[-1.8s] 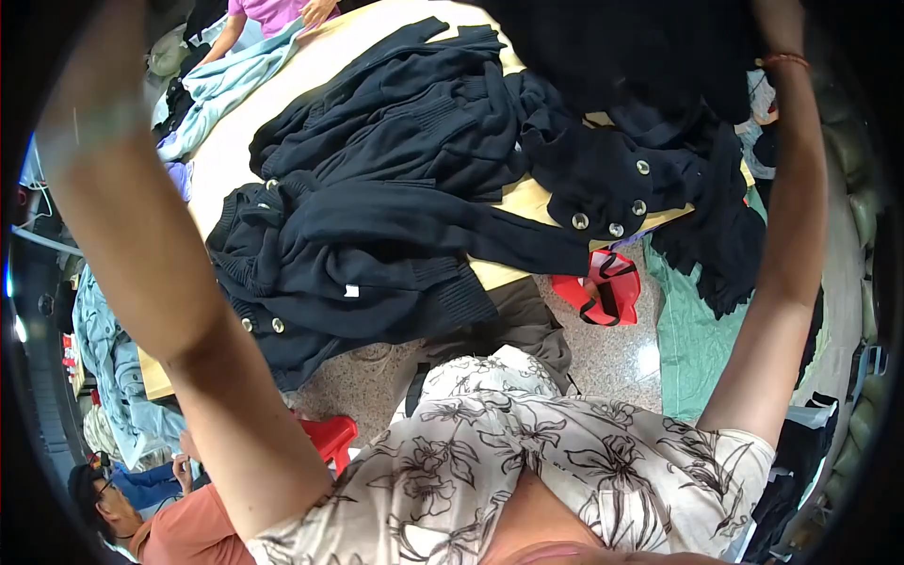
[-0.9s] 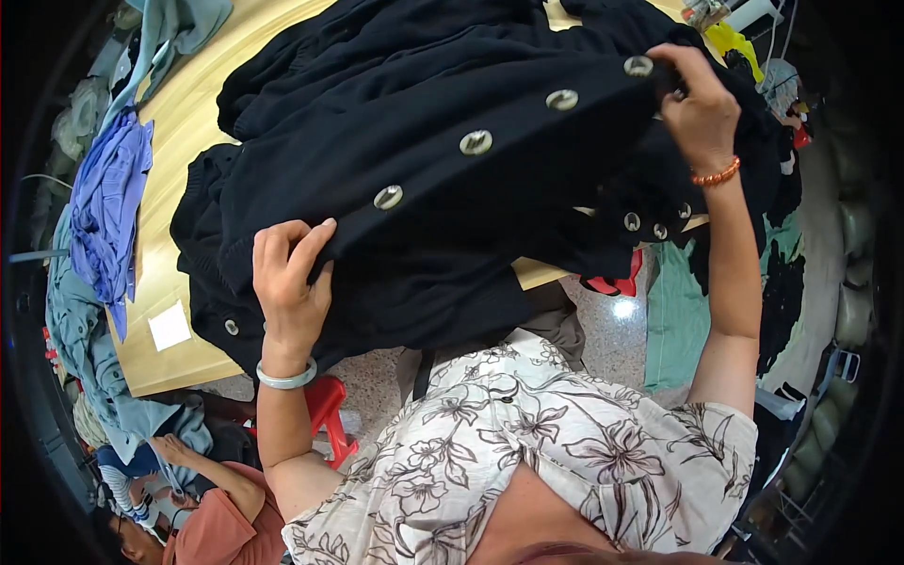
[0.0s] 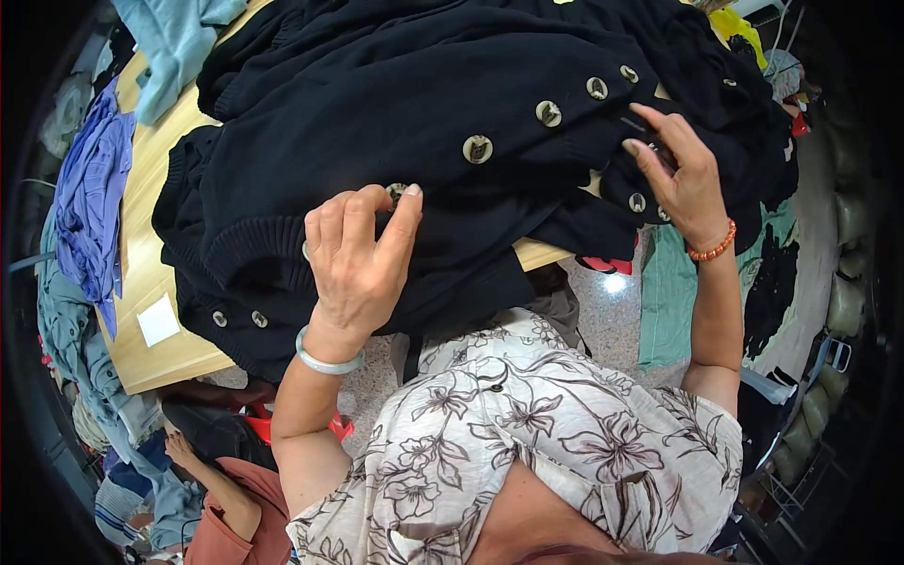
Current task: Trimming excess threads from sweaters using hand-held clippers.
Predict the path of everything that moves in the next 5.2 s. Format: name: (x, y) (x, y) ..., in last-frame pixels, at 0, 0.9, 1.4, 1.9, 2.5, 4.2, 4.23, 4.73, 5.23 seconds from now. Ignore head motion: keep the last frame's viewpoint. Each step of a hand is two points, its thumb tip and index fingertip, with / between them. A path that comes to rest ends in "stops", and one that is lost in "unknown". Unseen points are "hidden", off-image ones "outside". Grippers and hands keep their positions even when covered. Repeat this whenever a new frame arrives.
black buttoned cardigan: (431, 120) (431, 121) (401, 145) (398, 145) (401, 149) (419, 126) (421, 125) (411, 149) (411, 149)
black thread clippers: (653, 141) (415, 212) (488, 184) (424, 192) (423, 198) (418, 201) (418, 201) (435, 194) (473, 217)
left hand: (402, 216)/(411, 191) (391, 224)/(389, 217) (421, 356)/(392, 358) (343, 259)/(319, 240) (343, 261)/(337, 252) (386, 220)/(380, 222) (384, 221)/(379, 222) (423, 300)/(418, 297) (361, 300)/(340, 316)
right hand: (631, 146)/(636, 110) (427, 229)/(440, 207) (467, 210)/(484, 175) (415, 213)/(409, 184) (426, 206)/(425, 184) (409, 213)/(406, 177) (408, 215)/(407, 176) (415, 211)/(418, 205) (453, 226)/(451, 217)

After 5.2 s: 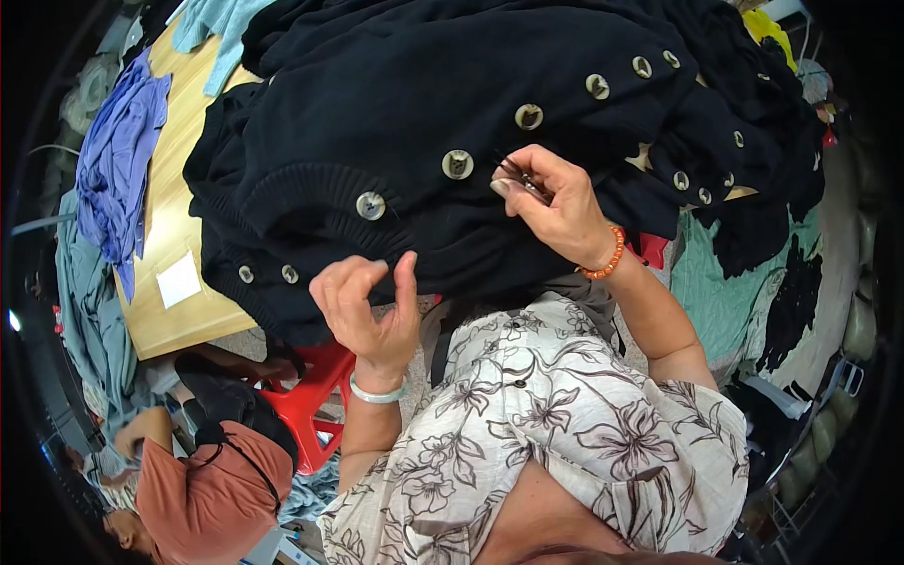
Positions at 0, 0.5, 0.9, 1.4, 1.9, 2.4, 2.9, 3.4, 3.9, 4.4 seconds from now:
black thread clippers: (525, 178) (524, 193) (441, 218) (389, 228) (391, 228) (400, 230) (387, 219) (374, 207) (490, 213) (537, 199)
left hand: (405, 256)/(384, 267) (385, 219)/(383, 212) (363, 237)/(354, 234) (360, 236)/(352, 237) (358, 236)/(352, 234) (366, 234)/(360, 234) (364, 228)/(358, 228) (363, 222)/(357, 225) (388, 287)/(363, 292) (378, 223)/(357, 216)
right hand: (505, 186)/(503, 177) (504, 202)/(507, 182) (441, 235)/(441, 203) (403, 243)/(408, 218) (411, 241)/(417, 220) (422, 239)/(434, 224) (409, 220)/(417, 208) (403, 199)/(409, 197) (478, 230)/(490, 198) (534, 205)/(534, 187)

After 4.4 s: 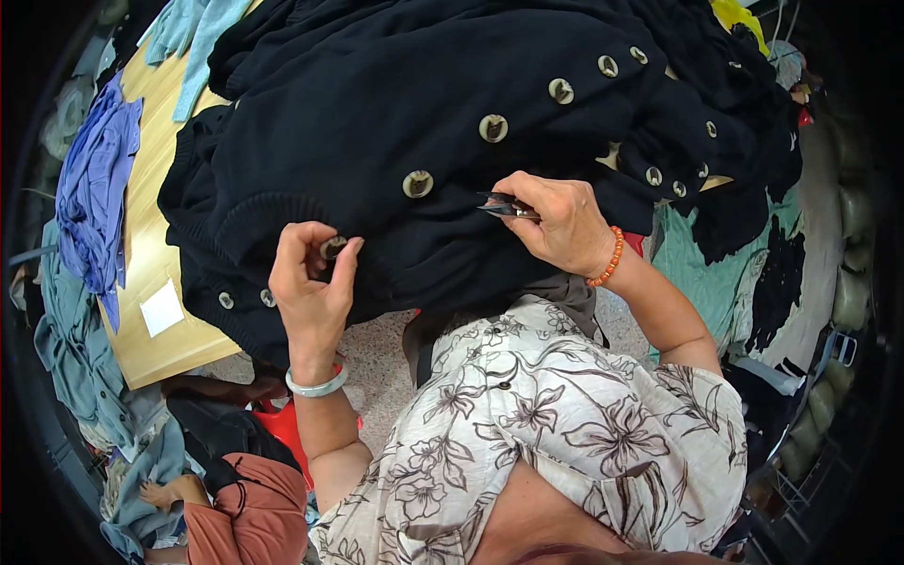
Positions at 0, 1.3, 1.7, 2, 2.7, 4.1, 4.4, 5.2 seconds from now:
black buttoned cardigan: (431, 127) (424, 137) (430, 146) (435, 143) (434, 151) (462, 127) (460, 115) (456, 127)
black thread clippers: (508, 206) (501, 158) (500, 220) (465, 221) (454, 225) (564, 142) (559, 149) (548, 190)
left hand: (352, 242)/(330, 237) (417, 220)/(429, 220) (433, 237)/(439, 231) (435, 237)/(436, 231) (437, 236)/(439, 229) (452, 217)/(437, 175) (499, 168)/(491, 136) (466, 181)/(468, 177)
right hand: (506, 213)/(505, 195) (462, 175)/(468, 202) (501, 236)/(482, 225) (468, 238)/(476, 240) (469, 233)/(470, 209) (528, 148)/(524, 162) (528, 153)/(533, 170) (530, 206)/(539, 176)

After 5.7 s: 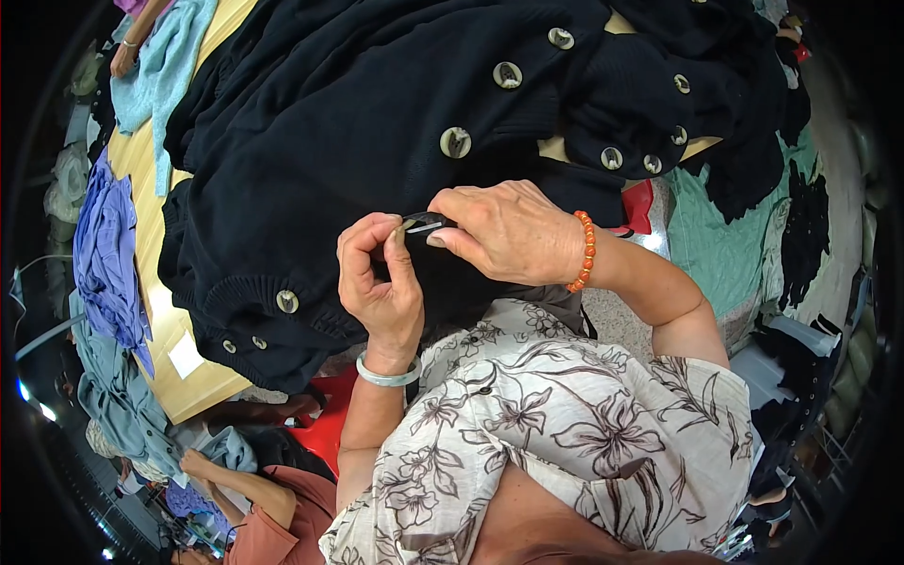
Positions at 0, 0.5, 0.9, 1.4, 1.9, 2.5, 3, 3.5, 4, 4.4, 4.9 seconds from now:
black buttoned cardigan: (364, 172) (366, 169) (365, 171) (363, 171) (363, 161) (366, 167) (371, 127) (386, 123) (383, 141) (383, 136) (387, 132)
black thread clippers: (429, 223) (423, 229) (419, 233) (411, 238) (413, 247) (518, 135) (510, 138) (535, 150) (493, 191) (515, 178) (519, 181)
left hand: (398, 229)/(393, 226) (401, 239)/(401, 233) (388, 245)/(389, 235) (395, 242)/(394, 237) (393, 245)/(395, 239) (413, 221)/(392, 197) (447, 164)/(426, 137) (429, 155)/(428, 146) (415, 171)/(413, 174) (452, 166)/(440, 143) (437, 164)/(437, 159)
right hand: (442, 238)/(450, 219) (436, 245)/(445, 233) (437, 248)/(450, 233) (426, 246)/(439, 243) (428, 255)/(437, 249) (490, 137)/(480, 159) (485, 137)/(465, 167) (513, 148)/(491, 172) (484, 205)/(481, 184) (502, 189)/(502, 176) (505, 193)/(506, 177)

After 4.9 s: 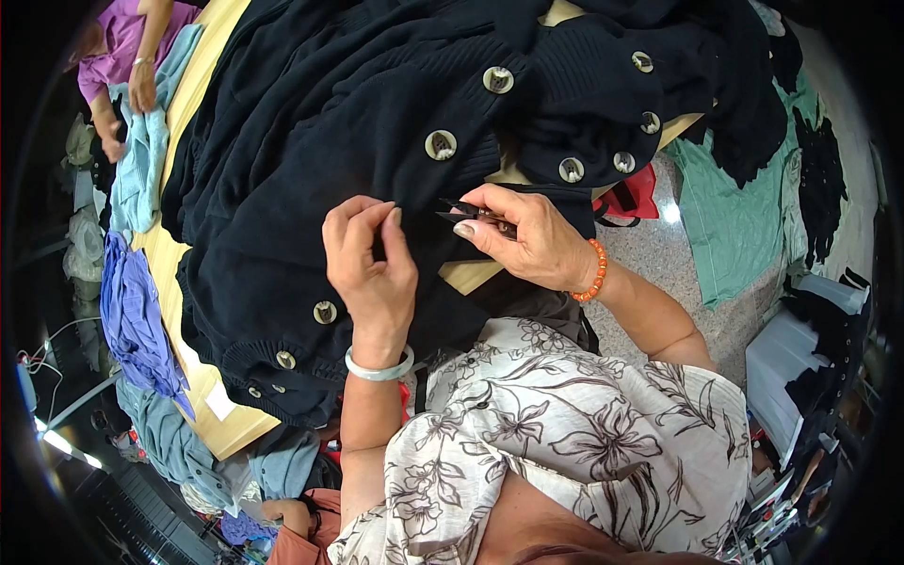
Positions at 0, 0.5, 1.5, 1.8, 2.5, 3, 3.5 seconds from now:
black thread clippers: (477, 215) (443, 233) (415, 245) (411, 246) (413, 251) (408, 253) (402, 250)
left hand: (393, 215)/(389, 212) (382, 227)/(377, 228) (388, 251)/(386, 248) (393, 256)/(391, 254) (387, 264)/(389, 261) (392, 262)/(392, 260) (387, 255)/(387, 255)
right hand: (463, 232)/(465, 212) (438, 251)/(446, 230) (424, 260)/(439, 247) (424, 261)/(439, 245) (427, 265)/(439, 249) (421, 272)/(439, 258) (414, 265)/(421, 252)

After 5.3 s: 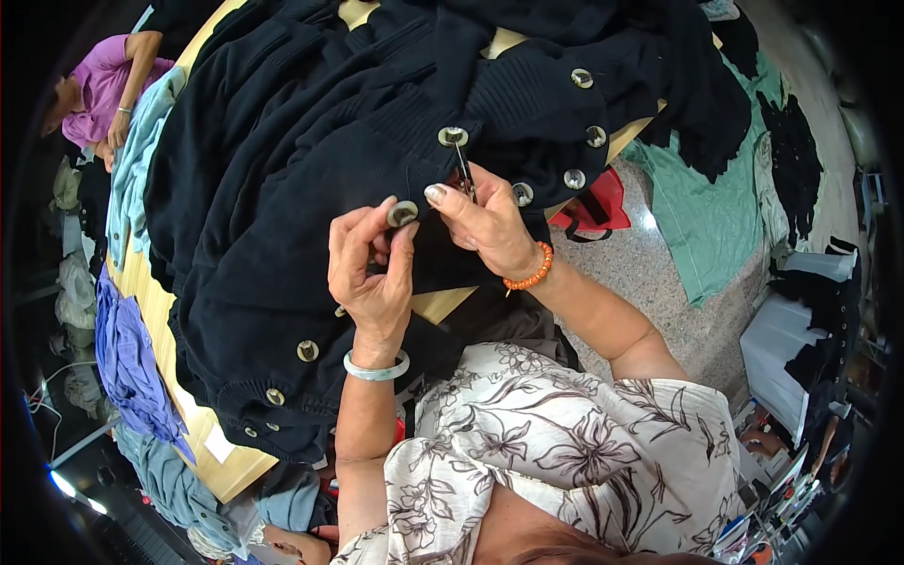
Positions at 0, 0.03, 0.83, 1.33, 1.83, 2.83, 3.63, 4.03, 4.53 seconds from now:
black buttoned cardigan: (318, 247) (318, 247) (316, 243) (320, 251) (317, 259) (324, 257) (334, 257) (340, 256) (338, 264)
black thread clippers: (465, 175) (465, 176) (463, 213) (468, 231) (426, 263) (418, 272) (490, 183) (493, 193) (495, 197)
left hand: (409, 224)/(391, 203) (408, 225)/(391, 206) (395, 222)/(394, 212) (385, 250)/(384, 244) (400, 273)/(400, 267) (407, 282)/(404, 280) (443, 269)/(430, 248) (443, 272)/(423, 249) (461, 276)/(469, 249)
right hand: (434, 188)/(437, 199) (434, 190)/(437, 201) (432, 212)/(432, 200) (446, 251)/(467, 223) (439, 277)/(453, 261) (433, 282)/(443, 274) (464, 196)/(471, 168) (464, 200)/(455, 205) (463, 205)/(471, 218)

